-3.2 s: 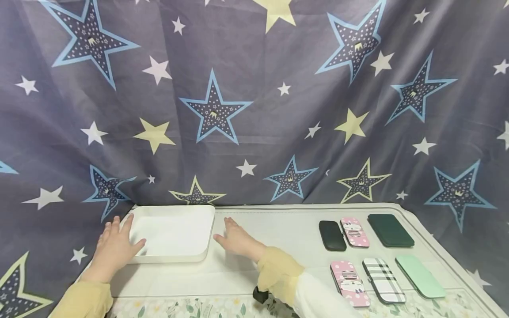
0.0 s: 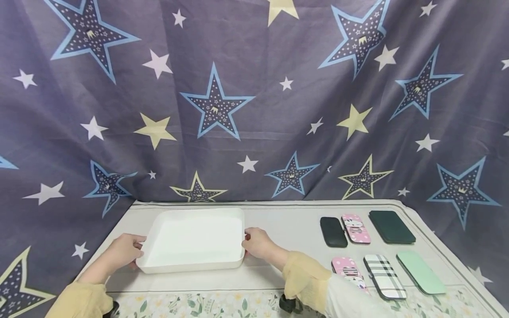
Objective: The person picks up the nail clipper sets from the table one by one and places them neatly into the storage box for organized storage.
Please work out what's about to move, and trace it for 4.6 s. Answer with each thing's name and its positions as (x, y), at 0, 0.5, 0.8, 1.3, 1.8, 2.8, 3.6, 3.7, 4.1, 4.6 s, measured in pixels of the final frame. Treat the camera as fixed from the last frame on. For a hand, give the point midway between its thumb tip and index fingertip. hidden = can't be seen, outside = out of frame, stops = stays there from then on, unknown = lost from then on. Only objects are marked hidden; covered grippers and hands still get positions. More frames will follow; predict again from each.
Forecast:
white rectangular tray: (194, 239) (205, 244) (212, 246) (225, 250) (236, 254) (259, 254) (267, 253) stops
left hand: (139, 244) (150, 245) (157, 246) (169, 251) (181, 254) (205, 255) (215, 246) (216, 241) (213, 234) (212, 235)
right hand: (237, 239) (248, 241) (256, 243) (268, 248) (279, 250) (301, 247) (307, 245) stops

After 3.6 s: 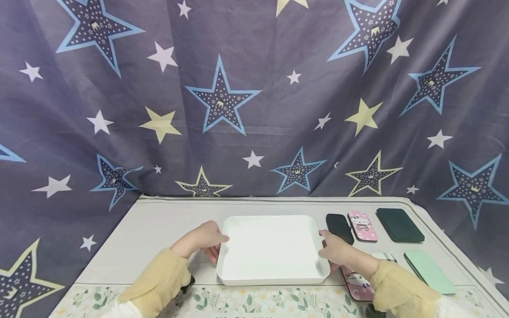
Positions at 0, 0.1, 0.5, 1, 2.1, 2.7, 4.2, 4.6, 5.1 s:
pink cartoon nail clipper case: (358, 284) (358, 284) (358, 284) (358, 284) (358, 284) (358, 284) (357, 277) (357, 272) (345, 250)
left hand: (220, 242) (221, 237) (218, 230) stops
right hand: (313, 242) (312, 242) (312, 242) (311, 241) (340, 252) (341, 261) (344, 259) (344, 254) (330, 233)

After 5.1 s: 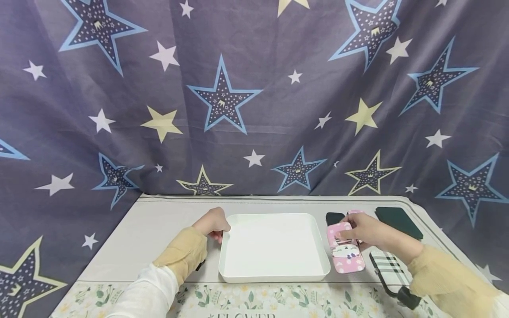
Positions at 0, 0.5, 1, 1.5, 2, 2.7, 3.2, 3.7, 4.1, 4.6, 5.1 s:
pink cartoon nail clipper case: (345, 247) (314, 227) (280, 219) (256, 223) (243, 232) (237, 237) stops
right hand: (330, 231) (301, 211) (270, 208) (247, 214) (238, 224) (233, 229) (235, 231) (235, 233) (234, 231) (240, 206) (264, 193)

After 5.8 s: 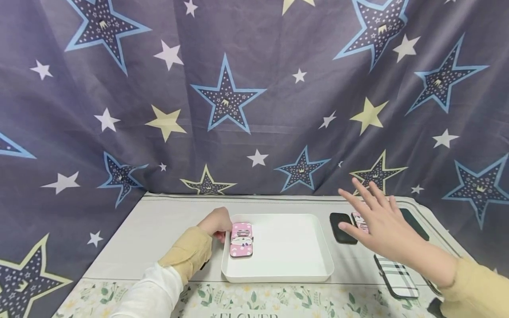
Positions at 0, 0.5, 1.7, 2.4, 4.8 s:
right hand: (332, 206) (355, 226) (362, 258) (365, 258) unknown

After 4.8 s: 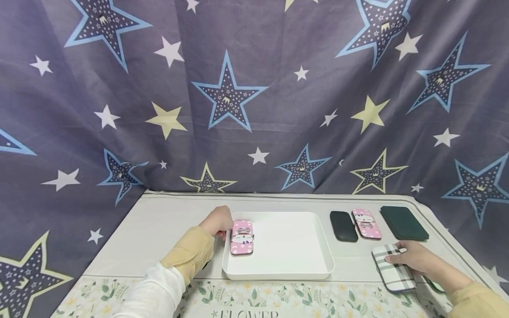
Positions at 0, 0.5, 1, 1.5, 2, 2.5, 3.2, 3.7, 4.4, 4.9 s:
white plaid nail clipper case: hidden (381, 256) (361, 235) (331, 229) (303, 227) (282, 228) (266, 233) stops

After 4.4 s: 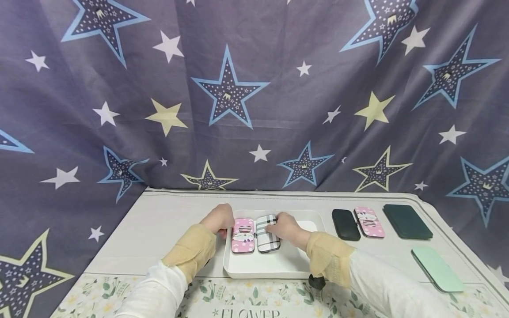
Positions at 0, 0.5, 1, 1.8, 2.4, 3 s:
right hand: (264, 224) (266, 227) (267, 228) (285, 200) (323, 177) (391, 200)

